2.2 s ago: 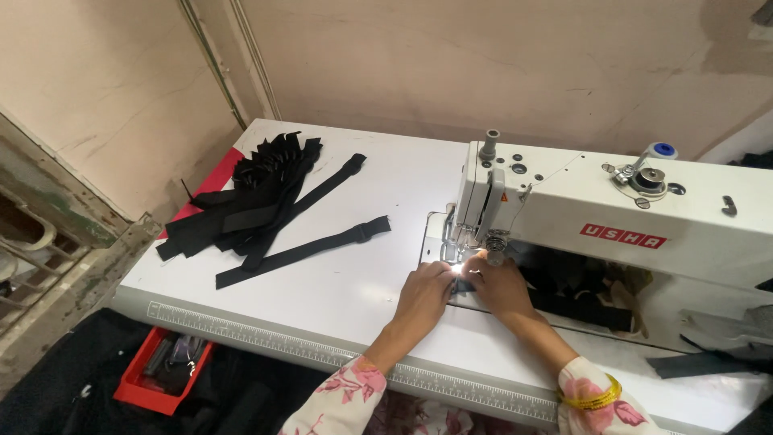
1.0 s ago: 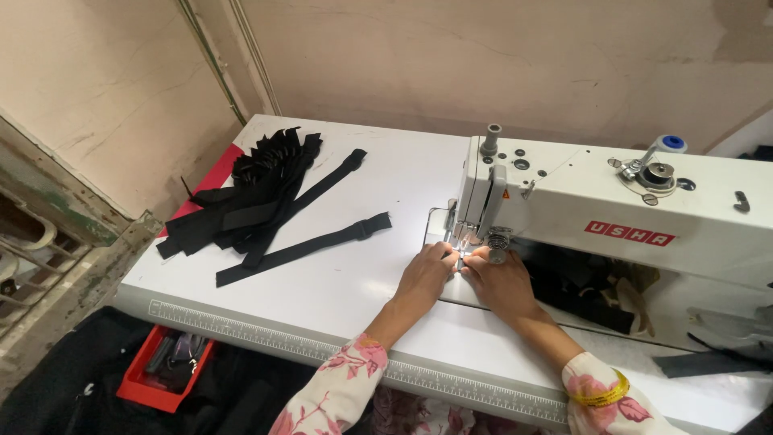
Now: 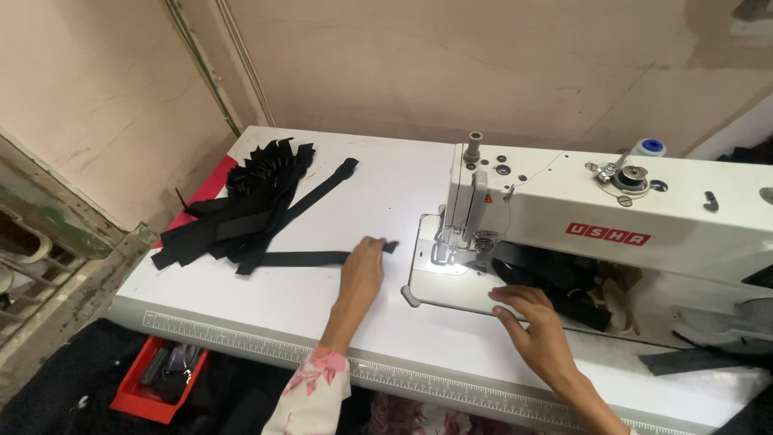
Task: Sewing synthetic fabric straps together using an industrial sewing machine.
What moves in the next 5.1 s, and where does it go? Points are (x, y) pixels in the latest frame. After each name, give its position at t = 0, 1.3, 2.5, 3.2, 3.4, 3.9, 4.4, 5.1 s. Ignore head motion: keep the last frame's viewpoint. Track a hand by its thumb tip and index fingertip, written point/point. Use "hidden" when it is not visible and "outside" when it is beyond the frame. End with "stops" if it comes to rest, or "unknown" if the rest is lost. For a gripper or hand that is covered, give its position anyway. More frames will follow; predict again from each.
black fabric strap: (316, 259) (531, 360) (549, 330) (551, 325) (545, 327) (541, 333) (552, 339) (553, 338)
left hand: (380, 252)/(383, 241) (464, 348)/(463, 348) (466, 361)/(476, 358) (480, 378)/(486, 357) (492, 378)/(498, 358) (493, 380)/(489, 358) (484, 370)/(470, 361) (462, 297)/(449, 278)
right hand: (496, 312)/(492, 296) (482, 344)/(464, 332) (499, 366)/(488, 363) (514, 372)/(512, 368) (511, 375)/(509, 370) (506, 381)/(498, 372) (495, 373)/(491, 366) (481, 298)/(477, 292)

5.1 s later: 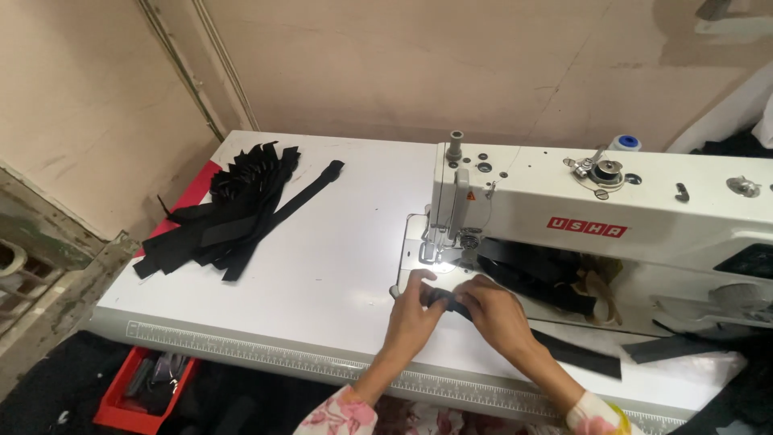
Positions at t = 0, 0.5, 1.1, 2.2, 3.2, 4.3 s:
black fabric strap: (534, 337) (520, 283) (521, 279) stops
black fabric strap: (279, 216) (279, 216) (279, 216) (279, 216) (335, 236) hidden
pile of black fabric straps: (227, 210) (227, 210) (227, 210) (227, 210) (291, 232) (298, 229)
left hand: (445, 299)/(432, 280) (435, 280)/(433, 264) (431, 279)/(432, 262) (406, 243)/(404, 228) (324, 232)/(296, 217) (348, 267)/(357, 264)
right hand: (464, 299)/(460, 293) (453, 273)/(450, 269) (443, 277)/(448, 269) (449, 273)/(446, 262) (446, 281)/(441, 270) (436, 302)/(428, 289)

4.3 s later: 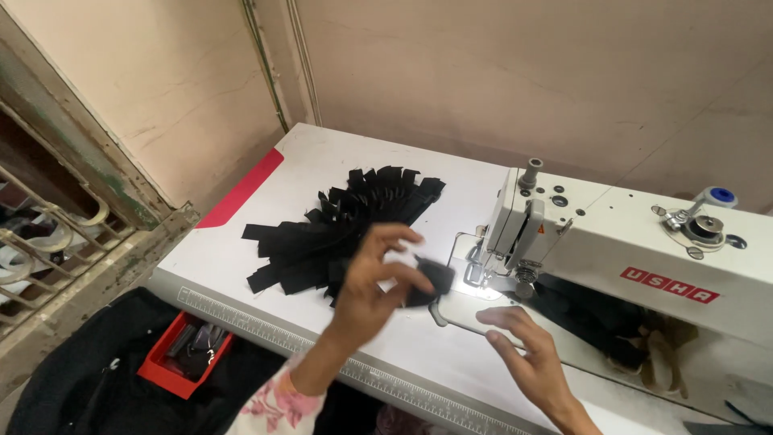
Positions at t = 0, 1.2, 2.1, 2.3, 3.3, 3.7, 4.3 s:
black fabric strap: (411, 288) (539, 418) (594, 364) (591, 368) (586, 350) (606, 365) (581, 331)
left hand: (413, 286)/(426, 285) (494, 383)/(494, 371) (496, 374)/(498, 368) (493, 377)/(497, 372) (500, 379)/(491, 370) (495, 344)/(491, 335) (485, 304)/(488, 295)
right hand: (490, 335)/(482, 319) (525, 384)/(516, 372) (532, 393)/(528, 378) (530, 391)/(517, 383) (518, 387)/(514, 380) (515, 348)/(518, 341) (498, 298)/(497, 297)

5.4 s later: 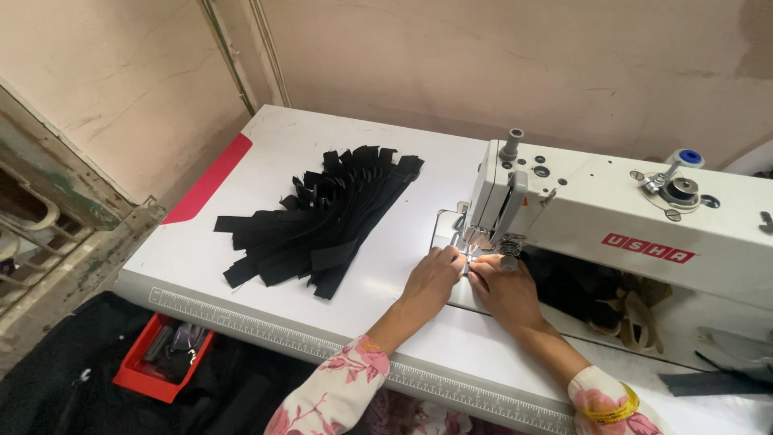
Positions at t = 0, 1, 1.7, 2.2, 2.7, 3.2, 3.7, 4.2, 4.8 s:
black fabric strap: hidden (263, 226) (459, 268) (506, 363) (559, 376) (559, 330) (556, 325) (551, 317) (570, 312)
left hand: (457, 275)/(463, 263) (292, 180)/(279, 184) (455, 319)/(467, 323) (485, 356)/(489, 334) (469, 340)/(470, 339) (472, 347)/(475, 346) (478, 355)/(478, 347) (477, 360)/(471, 353) (474, 325)/(472, 319)
right hand: (472, 276)/(475, 269) (485, 278)/(484, 265) (504, 332)/(498, 294) (489, 361)/(486, 331) (567, 363)/(565, 344) (502, 366)/(499, 356) (502, 365)/(501, 361) (499, 372)/(496, 366) (503, 331)/(503, 321)

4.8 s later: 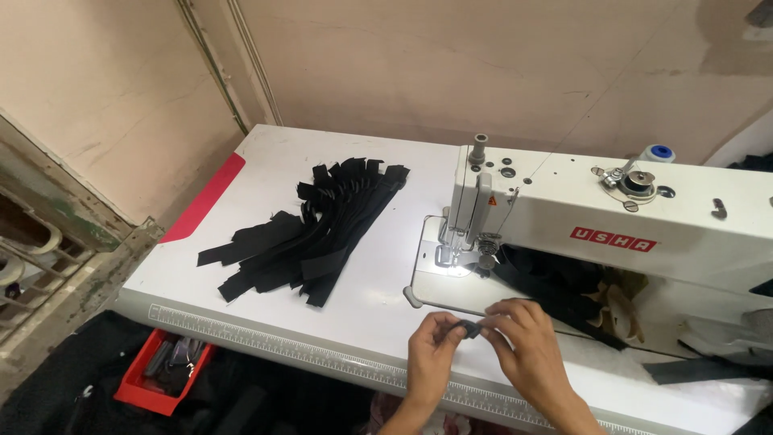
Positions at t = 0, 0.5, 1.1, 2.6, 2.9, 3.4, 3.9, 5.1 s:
black fabric strap: (552, 309) (536, 285) (537, 288) stops
black fabric strap: hidden hidden hidden (273, 243) (284, 219) (472, 374) (489, 408) (548, 328)
left hand: (463, 328)/(460, 323) (449, 276)/(447, 264) (447, 284)/(449, 272) (297, 201)/(292, 195) (273, 172)/(275, 165) (463, 335)/(470, 335) (455, 345)/(465, 332) (473, 359)/(479, 355)
right hand: (487, 332)/(487, 323) (461, 273)/(462, 269) (466, 284)/(463, 275) (482, 288)/(479, 276) (483, 288)/(479, 275) (471, 343)/(460, 339) (474, 360)/(466, 351) (499, 375)/(497, 358)

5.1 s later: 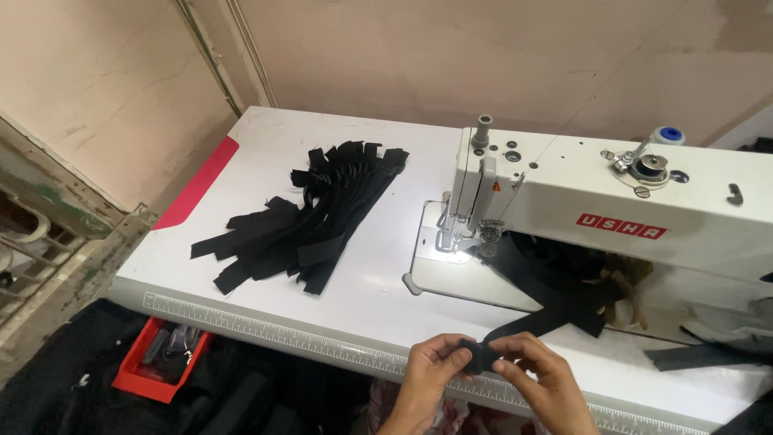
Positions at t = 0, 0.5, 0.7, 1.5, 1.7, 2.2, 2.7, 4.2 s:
black fabric strap: (546, 319) (539, 310) (537, 302) (551, 306) (546, 310) (539, 282) (533, 281) (542, 287)
left hand: (469, 351)/(475, 347) (471, 358)/(477, 345) (471, 359)/(474, 346) (463, 337)/(456, 331) (454, 286)/(445, 271) (444, 274)/(448, 261) (442, 268)/(445, 255) (293, 182)/(292, 180)
right hand: (496, 366)/(493, 349) (490, 362)/(483, 357) (490, 366)/(483, 356) (481, 332)/(483, 320) (472, 288)/(468, 280) (463, 269)/(458, 260) (457, 267)/(455, 257) (482, 280)/(480, 270)

